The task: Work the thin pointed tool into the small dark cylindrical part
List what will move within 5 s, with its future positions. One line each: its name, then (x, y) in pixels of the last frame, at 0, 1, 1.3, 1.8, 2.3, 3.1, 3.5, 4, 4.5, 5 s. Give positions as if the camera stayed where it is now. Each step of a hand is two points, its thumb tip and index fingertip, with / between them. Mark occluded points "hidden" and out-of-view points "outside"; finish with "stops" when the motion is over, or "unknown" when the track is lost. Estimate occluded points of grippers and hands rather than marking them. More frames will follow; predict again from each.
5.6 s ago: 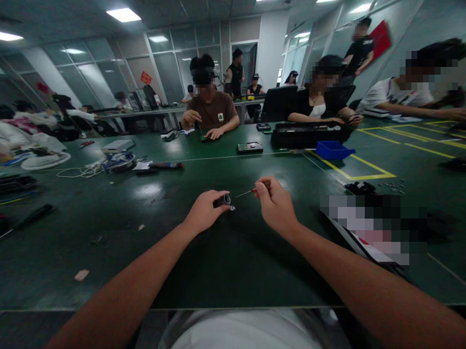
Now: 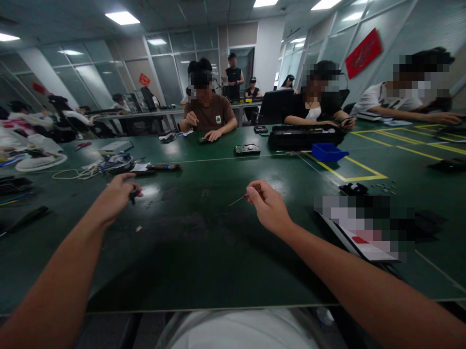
right hand: (248, 188)/(246, 191) (253, 184)/(250, 187) (250, 187)/(247, 189) (252, 184)/(250, 188) (247, 190)/(245, 193) (253, 182)/(249, 187) (255, 181)/(252, 186) (255, 182)/(252, 186) (250, 185)/(248, 194) (249, 187)/(243, 192)

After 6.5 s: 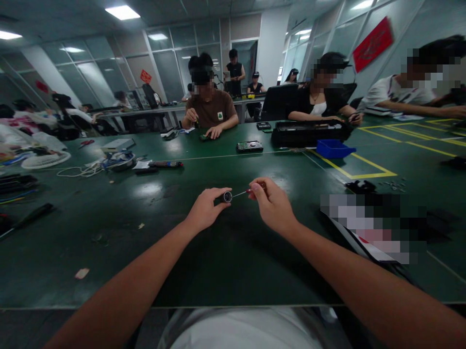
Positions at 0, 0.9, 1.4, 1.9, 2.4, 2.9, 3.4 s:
left hand: (228, 203)/(232, 190) (227, 202)/(231, 188) (228, 203)/(232, 189) (228, 205)/(232, 191) (228, 205)/(232, 192) (225, 200)/(227, 190) (225, 200)/(224, 199)

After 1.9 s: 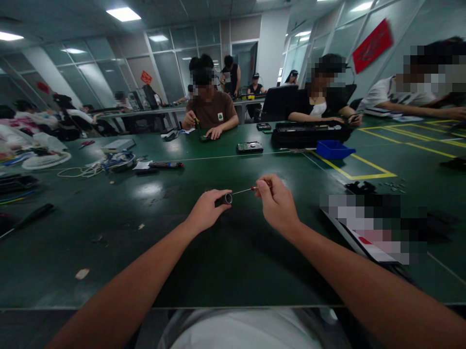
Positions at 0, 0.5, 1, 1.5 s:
left hand: (228, 205)/(232, 192) (228, 206)/(232, 193) (225, 201)/(227, 191) (225, 201)/(224, 200)

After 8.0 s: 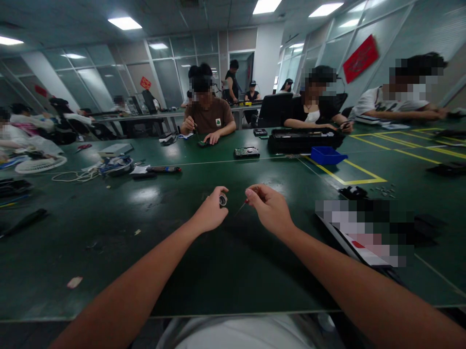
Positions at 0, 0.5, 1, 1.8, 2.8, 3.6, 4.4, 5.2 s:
thin red-handled screwdriver: (245, 203) (243, 196) (244, 195) stops
right hand: (247, 190)/(245, 194) (247, 191)/(244, 191) (248, 190)/(246, 190) (251, 190)/(247, 192) (253, 185)/(252, 189) (252, 189)/(246, 191) (259, 181)/(256, 186) (255, 186)/(252, 190)

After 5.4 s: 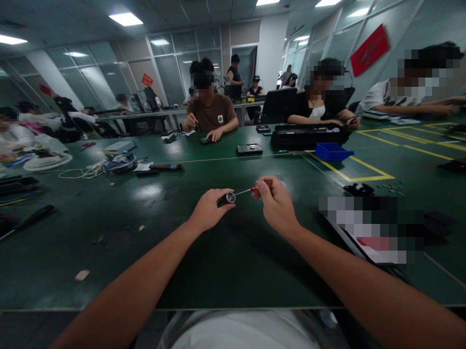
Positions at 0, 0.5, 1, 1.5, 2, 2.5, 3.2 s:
small dark cylindrical part: (227, 199) (227, 199) (227, 199) (228, 200) (227, 204) (222, 194) (218, 206)
left hand: (233, 205)/(234, 191) (232, 206)/(234, 192) (233, 206)/(234, 192) (233, 207)/(236, 192) (233, 211)/(236, 197) (228, 199)/(228, 189) (221, 210)/(220, 207)

